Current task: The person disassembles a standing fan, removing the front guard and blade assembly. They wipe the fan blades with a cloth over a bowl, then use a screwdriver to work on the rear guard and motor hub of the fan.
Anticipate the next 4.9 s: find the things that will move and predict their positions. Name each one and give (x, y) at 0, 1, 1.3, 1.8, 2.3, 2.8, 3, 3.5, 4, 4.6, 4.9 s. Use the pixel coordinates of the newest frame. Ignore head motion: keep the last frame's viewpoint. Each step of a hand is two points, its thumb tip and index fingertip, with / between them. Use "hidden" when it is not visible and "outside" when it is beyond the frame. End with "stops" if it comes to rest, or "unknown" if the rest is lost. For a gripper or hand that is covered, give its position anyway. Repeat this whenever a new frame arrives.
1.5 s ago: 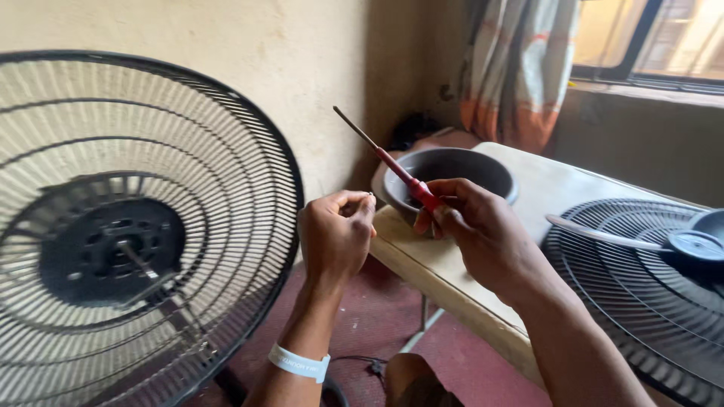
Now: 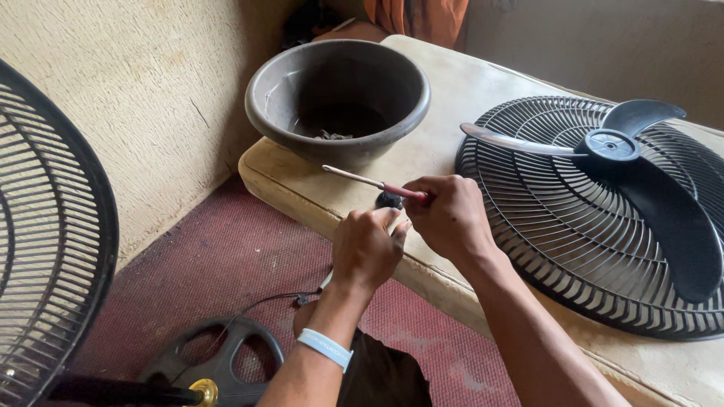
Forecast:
red-handled screwdriver: (385, 187) (359, 190) (392, 165) (537, 114) (534, 133) (428, 139) (415, 133) (412, 141) (429, 124) (214, 105) outside
black round blade knob: (388, 201) (396, 196) (430, 174) (553, 147) (550, 169) (448, 164) (438, 160) (434, 173) stops
left hand: (408, 223)/(400, 211) (384, 210)/(386, 211) (413, 196)/(413, 174) (512, 177)/(518, 145) (542, 176)/(550, 151) (440, 164)/(447, 152) (423, 174)/(436, 160) (426, 184)/(423, 164) (427, 185)/(429, 168) (167, 180)/(173, 153) outside
right hand: (410, 199)/(403, 188) (398, 201)/(406, 200) (443, 176)/(440, 159) (573, 145)/(578, 131) (569, 164)/(572, 152) (471, 154)/(467, 146) (458, 150)/(452, 146) (455, 163)/(446, 153) (465, 148)/(461, 140) (244, 191)/(242, 177) (4, 328)/(31, 308)

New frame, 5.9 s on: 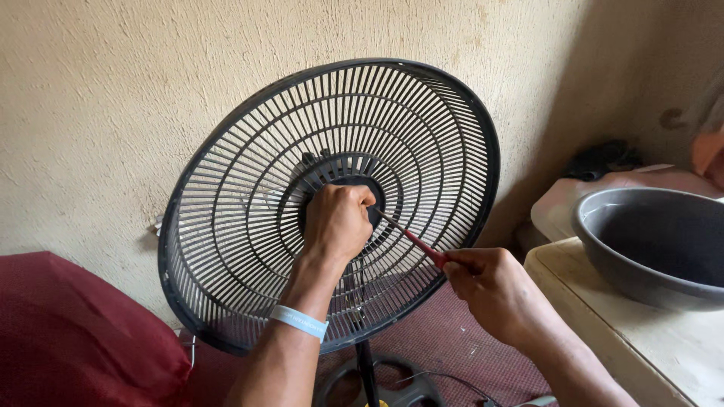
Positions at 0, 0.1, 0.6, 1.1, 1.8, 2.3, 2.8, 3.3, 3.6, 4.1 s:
left hand: (362, 202)/(373, 199) (363, 205)/(372, 202) (358, 206)/(377, 195) (361, 207)/(380, 197) (366, 215)/(384, 199) (364, 215)/(384, 199) (364, 215)/(382, 201) (374, 220)/(375, 211) (362, 236)/(368, 228) (356, 233)/(366, 231)
right hand: (442, 265)/(439, 265) (443, 265)/(441, 265) (439, 264)/(440, 262) (438, 265)/(440, 263) (464, 257)/(447, 261) (449, 266)/(434, 238) (457, 251)/(456, 271) (461, 249)/(443, 250) (464, 240)/(451, 235) (448, 244)/(445, 243)

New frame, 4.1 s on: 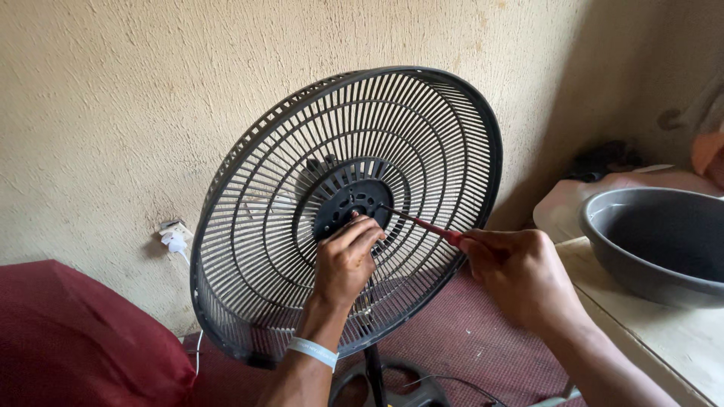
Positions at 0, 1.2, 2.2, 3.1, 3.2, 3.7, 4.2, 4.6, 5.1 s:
red-handled screwdriver: (439, 232) (444, 238) (433, 237) (456, 237) (446, 236) (441, 241) (439, 243) (438, 242) (452, 244)
left hand: (371, 234)/(380, 231) (388, 233)/(383, 246) (391, 233)/(385, 250) (395, 236)/(387, 251) (394, 236)/(385, 252) stops
right hand: (466, 243)/(461, 242) (489, 240)/(459, 253) (472, 273)/(439, 248) (475, 253)/(468, 233) (479, 247)/(469, 246) (455, 254)/(455, 241) (462, 272)/(441, 244) (464, 267)/(445, 255) (474, 231)/(467, 269)

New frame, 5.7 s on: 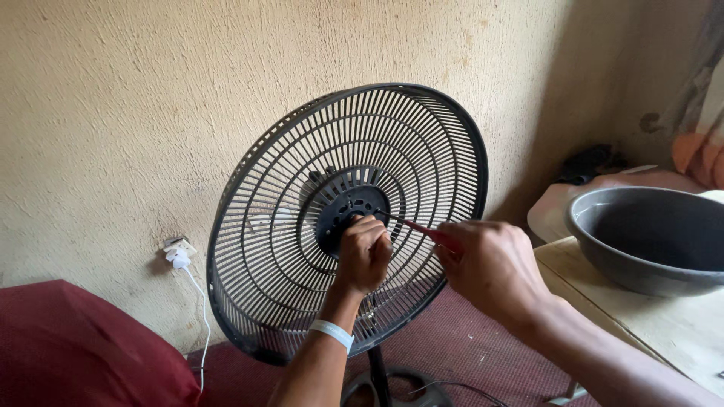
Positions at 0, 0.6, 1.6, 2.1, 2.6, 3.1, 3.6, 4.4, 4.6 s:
red-handled screwdriver: (430, 233) (426, 232) (436, 227) (445, 229) (459, 224) (454, 228) (454, 224) (455, 218) (462, 212)
standing fan with black rear guard: (350, 220) (347, 218) (352, 216) (359, 219) (366, 216) (365, 212) (366, 211) (367, 209) (367, 205)
left hand: (385, 231)/(375, 249) (382, 234)/(379, 230) (387, 229)/(381, 229) (397, 218)/(391, 225) (397, 194)/(397, 198) (388, 197)/(383, 206) (387, 192)/(388, 204) (395, 194)/(392, 198) (396, 189)/(393, 194)
right hand: (439, 246)/(443, 243) (440, 239)/(452, 245) (454, 233)/(450, 232) (455, 239)/(460, 226) (479, 233)/(473, 217) (471, 245)/(463, 228) (471, 237)/(469, 225) (478, 230)/(478, 232) (481, 229)/(476, 211)

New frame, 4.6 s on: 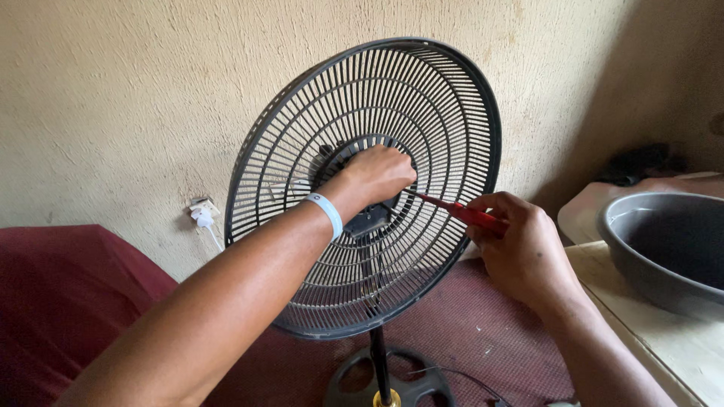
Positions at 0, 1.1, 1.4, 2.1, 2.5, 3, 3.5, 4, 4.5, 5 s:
right hand: (472, 231)/(471, 210) (476, 219)/(465, 221) (476, 214)/(470, 211) (476, 219)/(469, 209) (476, 228)/(474, 209) (469, 228)/(472, 213) (476, 228)/(473, 208) (487, 213)/(476, 210) stops

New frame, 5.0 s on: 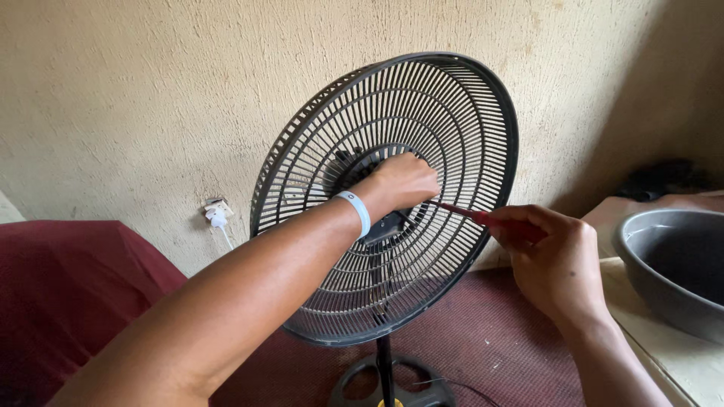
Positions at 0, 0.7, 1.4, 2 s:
red-handled screwdriver: (477, 216) (481, 221) (486, 225) (494, 231)
right hand: (498, 231)/(492, 214) (498, 236)/(491, 219) (507, 236)/(505, 220) (483, 199)/(482, 194)

